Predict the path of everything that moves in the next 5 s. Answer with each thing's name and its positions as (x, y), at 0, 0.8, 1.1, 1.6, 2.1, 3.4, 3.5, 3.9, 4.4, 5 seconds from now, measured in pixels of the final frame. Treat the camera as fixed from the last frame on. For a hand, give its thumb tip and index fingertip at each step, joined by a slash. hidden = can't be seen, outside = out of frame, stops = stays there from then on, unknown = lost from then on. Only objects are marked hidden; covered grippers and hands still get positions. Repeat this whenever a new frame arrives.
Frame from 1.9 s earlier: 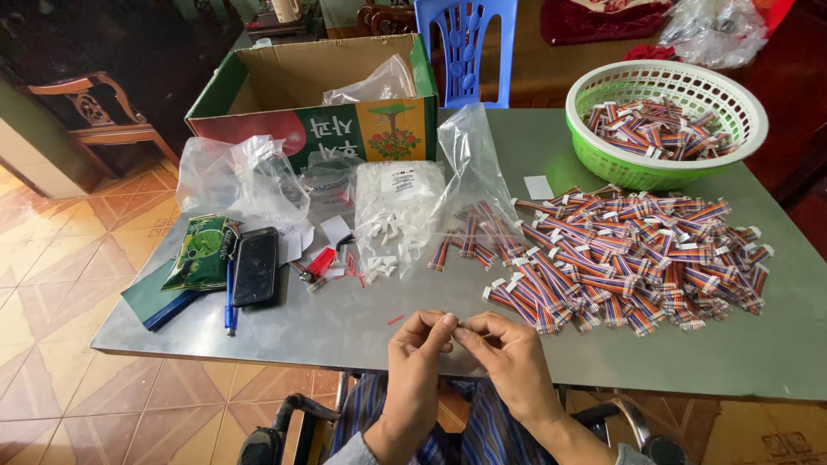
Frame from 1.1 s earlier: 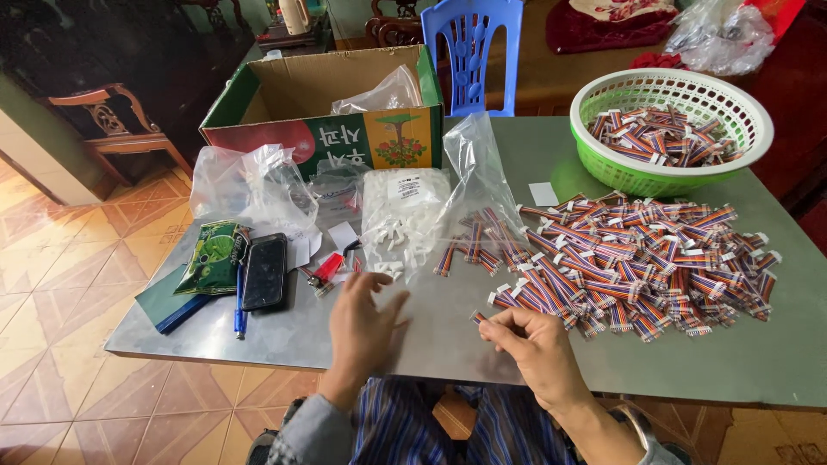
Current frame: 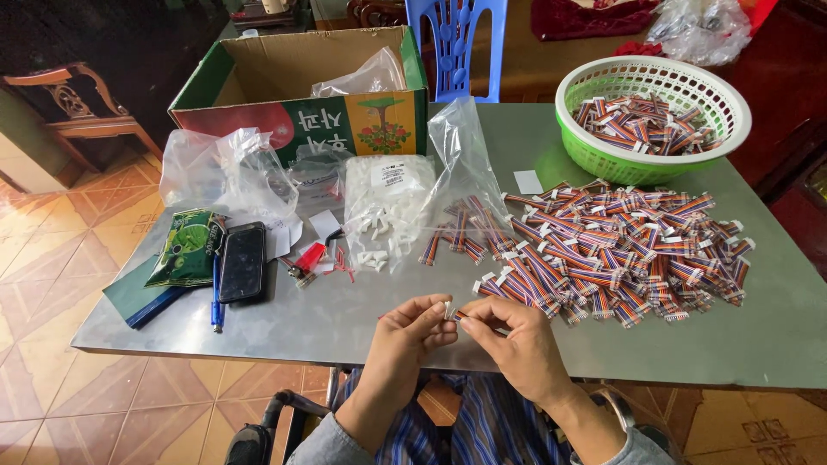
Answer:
striped ribbon cable: (470, 319) (468, 326) (465, 330) (467, 329) (468, 324) (465, 324) (465, 322) (458, 327) (453, 327) (459, 322)
small white plastic connector: (448, 310) (453, 323) (452, 328) (456, 328) (453, 320) (452, 321) (449, 319) (450, 321) (446, 323) (452, 315)
left hand: (443, 307)/(449, 301) (447, 317)/(455, 312) (447, 324)/(453, 319) (448, 327)/(456, 317) (444, 323)/(454, 314) (448, 321)/(455, 314) (440, 313)/(454, 309) (446, 316)/(451, 334) stops
right hand: (464, 321)/(462, 330) (463, 325)/(473, 347) (463, 329)/(468, 345) (462, 328)/(467, 341) (461, 324)/(462, 337) (456, 329)/(463, 343) (456, 327)/(460, 341) (452, 327)/(452, 340) (445, 331)/(451, 342) (454, 323)/(463, 341)

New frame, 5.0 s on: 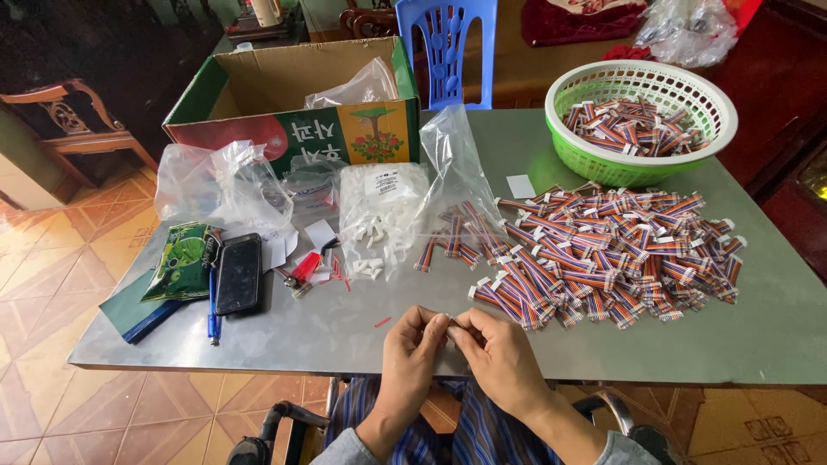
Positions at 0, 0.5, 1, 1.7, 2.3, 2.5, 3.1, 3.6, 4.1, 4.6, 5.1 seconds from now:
striped ribbon cable: (455, 327) (502, 296) (506, 295) (495, 298) (495, 298) (495, 298) (495, 298) hidden hidden hidden hidden
striped ribbon cable: (425, 254) (429, 249) (443, 275) (464, 323) (454, 362) (462, 366) (453, 327) (472, 313) (471, 316) (468, 318) (463, 320)
small white plastic connector: (448, 320) (475, 290) (481, 288) (474, 290) (474, 290) (474, 290) (474, 290) hidden hidden hidden hidden
left hand: (442, 317)/(442, 336) (427, 262)/(417, 263) (431, 300)/(425, 283) (456, 348)/(441, 326) (450, 331)/(447, 340) (455, 340)/(449, 344) (442, 320)/(433, 342) (380, 280)/(380, 272) (376, 286)/(380, 285) (430, 321)/(431, 308) (431, 315)/(443, 302)
right hand: (450, 328)/(460, 345) (491, 304)/(499, 280) (486, 293)/(494, 283) (454, 327)/(458, 337) (436, 348)/(450, 365) (446, 352)/(461, 365) (444, 332)/(441, 344) (468, 318)/(468, 329) (467, 319)/(475, 337) (460, 319)/(464, 338) (458, 324)/(456, 336)

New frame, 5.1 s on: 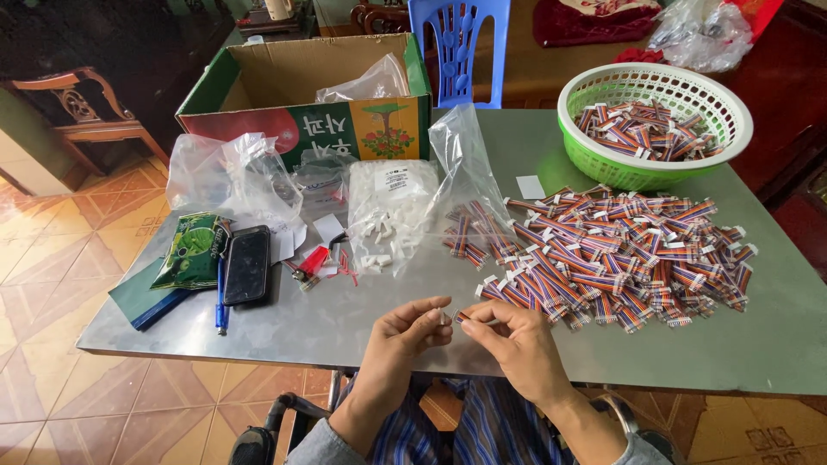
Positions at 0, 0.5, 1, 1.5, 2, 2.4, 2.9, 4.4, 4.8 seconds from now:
left hand: (437, 313)/(449, 301) (443, 312)/(454, 303) (448, 318)/(458, 310) (449, 330)/(455, 319) (450, 327)/(457, 319) (452, 328)/(459, 321) (452, 325)/(459, 319) (447, 319)/(448, 335) (448, 318)/(446, 337)
right hand: (464, 322)/(462, 334) (461, 327)/(459, 339) (463, 328)/(472, 349) (462, 332)/(465, 349) (464, 329)/(467, 341) (461, 327)/(468, 342) (460, 332)/(465, 344) stops

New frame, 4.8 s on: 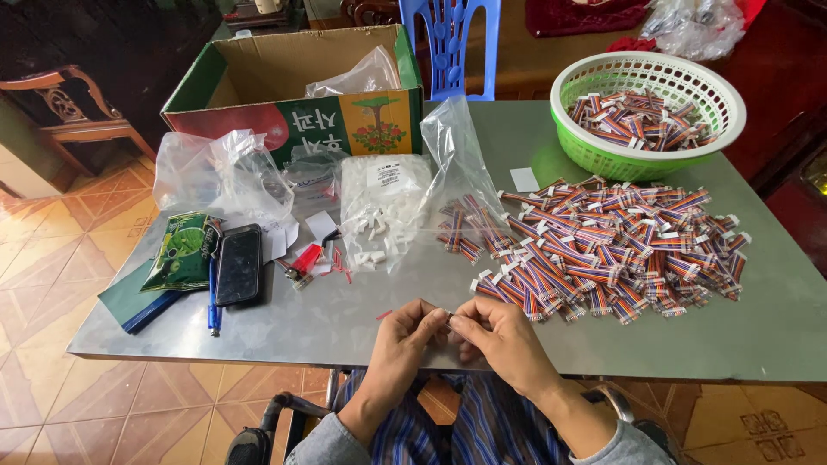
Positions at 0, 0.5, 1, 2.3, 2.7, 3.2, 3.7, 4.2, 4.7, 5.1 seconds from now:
striped ribbon cable: (456, 323) (458, 320) (506, 286) (507, 286) (500, 282) (500, 282) hidden hidden hidden hidden
striped ribbon cable: hidden (457, 227) (457, 227) (450, 273) (465, 301) (462, 331) (455, 350) (463, 353) (470, 353) (453, 315)
small white plastic connector: (450, 316) (449, 311) (499, 274) (489, 274) (485, 273) (485, 273) hidden hidden hidden hidden
left hand: (444, 311)/(442, 330) (447, 310)/(445, 328) (468, 244)/(442, 241) (442, 293)/(427, 281) (455, 322)/(433, 305) (459, 356)/(441, 333) (449, 320)/(448, 329) (455, 325)/(451, 328) (458, 323)/(451, 329) (446, 308)/(439, 322)
right hand: (452, 319)/(456, 335) (450, 322)/(455, 337) (510, 279)/(515, 287) (482, 289)/(493, 281) (451, 323)/(450, 327) (453, 321)/(466, 334) (440, 334)/(449, 349) (446, 339)/(462, 351) (454, 337)/(463, 348) (449, 319)/(447, 330)

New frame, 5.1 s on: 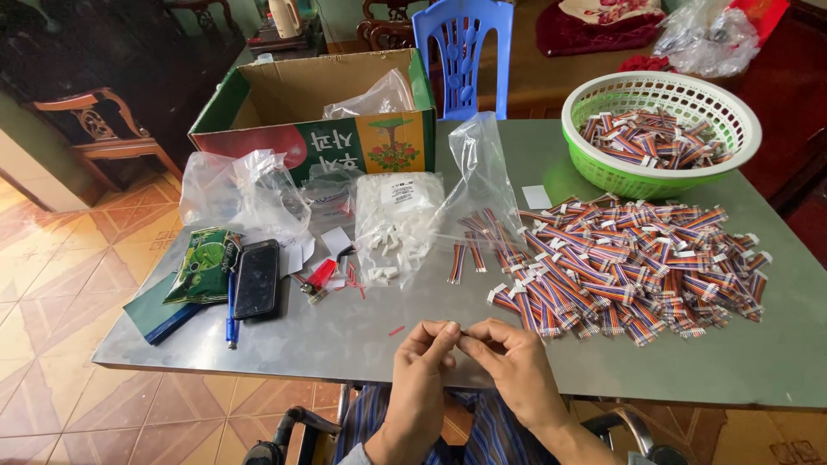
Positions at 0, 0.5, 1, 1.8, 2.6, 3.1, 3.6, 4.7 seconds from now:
striped ribbon cable: (463, 335) (476, 330) (478, 329) (476, 333) (478, 339) (474, 342) (475, 342) (470, 348)
small white plastic connector: hidden hidden hidden (454, 324) (461, 335) (463, 339) (460, 338) (458, 346)
left hand: (456, 327)/(449, 341) (391, 272)/(397, 269) (446, 327)/(453, 321) (449, 324)/(458, 318) (455, 334)/(463, 324) (457, 341)/(464, 332) stops
right hand: (458, 339)/(457, 350) (473, 331)/(478, 347) (475, 328)/(476, 345) (471, 336)/(469, 345) (473, 339)/(481, 359) (470, 340)/(474, 355) (469, 349)/(475, 363) (463, 351)/(468, 363)

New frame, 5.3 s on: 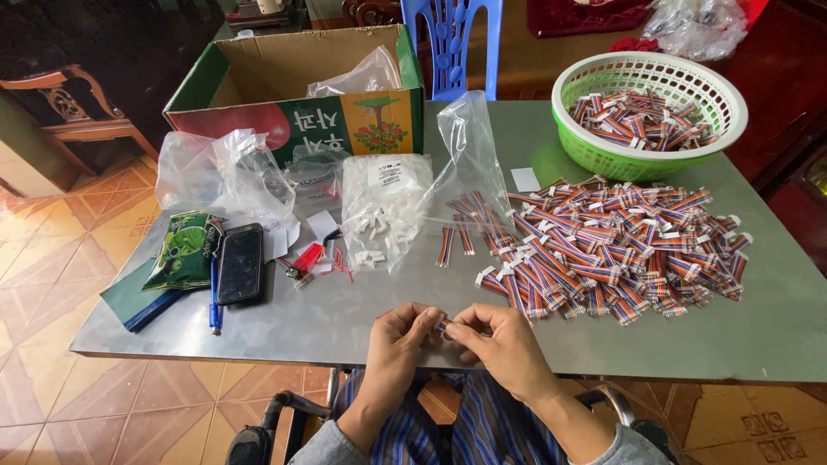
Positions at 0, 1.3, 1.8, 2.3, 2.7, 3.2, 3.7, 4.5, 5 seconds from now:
striped ribbon cable: (452, 329) (454, 325) (452, 321) (452, 316) (450, 316) (446, 319) (448, 321) (512, 293) (499, 300)
striped ribbon cable: (445, 247) (445, 247) (445, 247) (445, 247) (445, 247) (445, 247) (445, 247) (442, 252) (432, 276)
small white plastic connector: (441, 325) (448, 321) (446, 317) (440, 310) (440, 309) (436, 313) (438, 316) (495, 283) (482, 291)
left hand: (435, 310)/(442, 328) (442, 311)/(438, 334) (441, 306)/(433, 331) (435, 302)/(432, 327) (434, 300)/(431, 331) (435, 301)/(432, 327) (437, 303)/(431, 330) (445, 285)/(441, 283) (441, 282)/(429, 262)
right hand: (448, 326)/(451, 341) (451, 321)/(452, 337) (447, 325)/(455, 342) (445, 322)/(453, 339) (445, 320)/(451, 343) (444, 322)/(453, 343) (440, 329)/(449, 342) (500, 293)/(509, 318) (485, 302)/(494, 323)

